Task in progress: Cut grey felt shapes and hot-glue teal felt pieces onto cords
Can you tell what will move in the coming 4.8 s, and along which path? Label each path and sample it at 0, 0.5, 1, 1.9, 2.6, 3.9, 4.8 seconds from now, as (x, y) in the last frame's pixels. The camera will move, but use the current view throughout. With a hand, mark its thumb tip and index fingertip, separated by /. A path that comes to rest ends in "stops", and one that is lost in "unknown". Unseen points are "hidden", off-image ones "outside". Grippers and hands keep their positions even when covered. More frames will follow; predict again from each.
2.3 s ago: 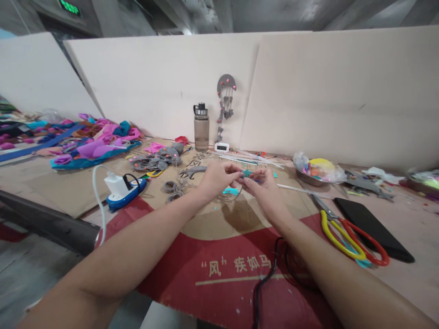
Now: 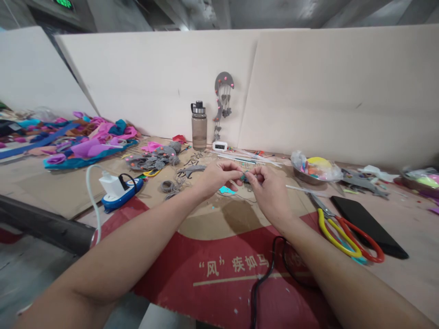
left hand: (243, 175)/(243, 176) (243, 171)/(242, 176) (227, 166)/(229, 166) (233, 169)/(232, 168) (224, 168)/(230, 171) (234, 168)/(232, 172) (233, 167)/(232, 170)

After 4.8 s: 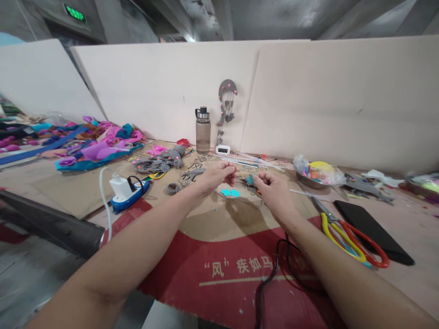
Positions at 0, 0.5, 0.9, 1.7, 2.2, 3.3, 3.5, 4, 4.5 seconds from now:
left hand: (237, 171)/(236, 174) (236, 172)/(232, 171) (239, 171)/(235, 171) (240, 168)/(230, 176) (230, 170)/(234, 178) (240, 175)/(238, 178) (237, 175)/(237, 176) (247, 176)/(247, 179) (244, 178)/(245, 179)
right hand: (252, 175)/(256, 185) (252, 175)/(256, 184) (253, 176)/(256, 184) (252, 175)/(256, 185) (252, 176)/(255, 185) (252, 177)/(254, 184) (252, 177)/(253, 184) (252, 177)/(253, 185) (245, 180)/(246, 181)

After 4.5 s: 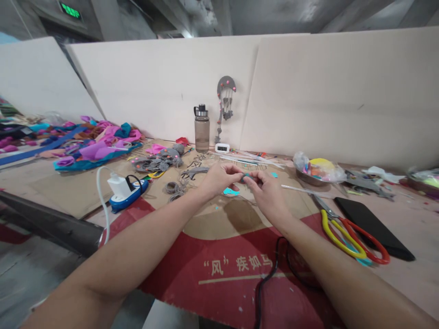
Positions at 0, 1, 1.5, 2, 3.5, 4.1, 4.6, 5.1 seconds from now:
teal felt piece on grey cord: (246, 176) (222, 154) (208, 145) (221, 151) (228, 154) stops
blue hot glue gun: hidden (261, 178) (261, 178) (261, 182) hidden (258, 161) stops
left hand: (244, 176)/(244, 177) (219, 153)/(216, 154) (205, 146)/(206, 144) (219, 148)/(216, 151) (226, 153)/(224, 155) (229, 150)/(226, 155) stops
right hand: (245, 178)/(245, 178) (226, 202)/(222, 208) (239, 190)/(232, 197) (263, 190)/(267, 191) unknown

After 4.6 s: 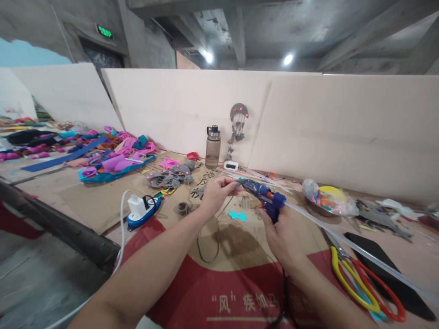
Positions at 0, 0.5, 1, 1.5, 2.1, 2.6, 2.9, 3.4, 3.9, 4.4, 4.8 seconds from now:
teal felt piece on grey cord: (239, 183) (240, 183) (240, 182) (240, 182) (241, 183) (241, 183) (241, 182) (249, 191) (251, 192) (251, 194) (250, 197)
blue hot glue gun: (268, 196) (268, 197) (268, 196) (269, 197) (270, 197) (282, 192) (272, 203) (279, 216) hidden hidden hidden
left hand: (241, 183)/(238, 184) (241, 182)/(237, 184) (242, 182)/(238, 184) (242, 182)/(238, 184) (242, 183)/(238, 185) (241, 183)/(238, 185) (238, 184)/(238, 184) (245, 191)/(247, 191) (251, 191)/(247, 190) (249, 192)/(247, 194) (251, 195)/(248, 196)
right hand: (263, 207)/(263, 199) (263, 207)/(264, 199) (262, 207)/(263, 200) (263, 207)/(265, 200) (264, 206)/(265, 199) (271, 201)/(274, 200) (267, 209)/(270, 213) (246, 201)/(257, 197) (252, 197)/(253, 199) (252, 197)/(253, 203) (253, 196)/(256, 201)

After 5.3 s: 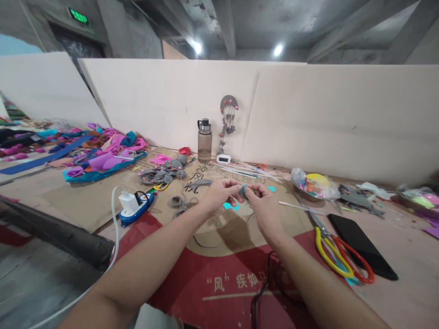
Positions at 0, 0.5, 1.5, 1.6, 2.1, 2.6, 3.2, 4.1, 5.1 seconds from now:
teal felt piece on grey cord: (243, 190) (242, 190) (241, 192) (241, 193) (242, 196) (243, 199) (242, 201) (242, 203) (241, 206)
left hand: (246, 187)/(242, 190) (246, 187)/(240, 190) (238, 194)/(238, 193) (238, 194)/(238, 194) (238, 197)/(240, 196) (239, 200)/(240, 199) (239, 201)/(238, 202) (239, 204)/(238, 205) (238, 206)/(237, 208)
right hand: (245, 187)/(245, 189) (244, 188)/(244, 191) (246, 191)/(242, 191) (246, 191)/(243, 192) (246, 193)/(244, 195) (245, 197)/(245, 199) (245, 198)/(244, 202) (244, 200)/(244, 205) (242, 202)/(243, 206)

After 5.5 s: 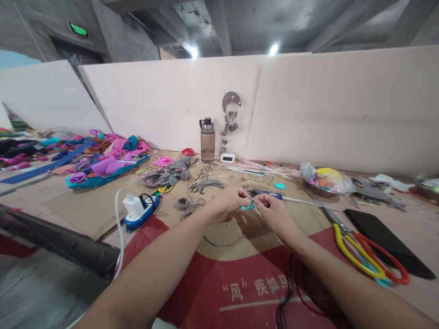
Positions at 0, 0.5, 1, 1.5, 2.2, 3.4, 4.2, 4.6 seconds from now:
teal felt piece on grey cord: (252, 205) (253, 203) (253, 201) (250, 201) (248, 201) (260, 211) (257, 202) (257, 191)
left hand: (249, 204)/(248, 206) (255, 201)/(250, 203) (252, 203)/(254, 202) (250, 200)/(251, 202) (245, 201)/(246, 202) (261, 209)/(265, 182) (259, 201)/(260, 180) (255, 190)/(252, 189)
right hand: (254, 199)/(254, 205) (255, 198)/(255, 202) (256, 198)/(255, 201) (256, 196)/(253, 199) (264, 188)/(267, 186) (267, 186)/(271, 180) (276, 181)/(281, 197) (255, 194)/(262, 186)

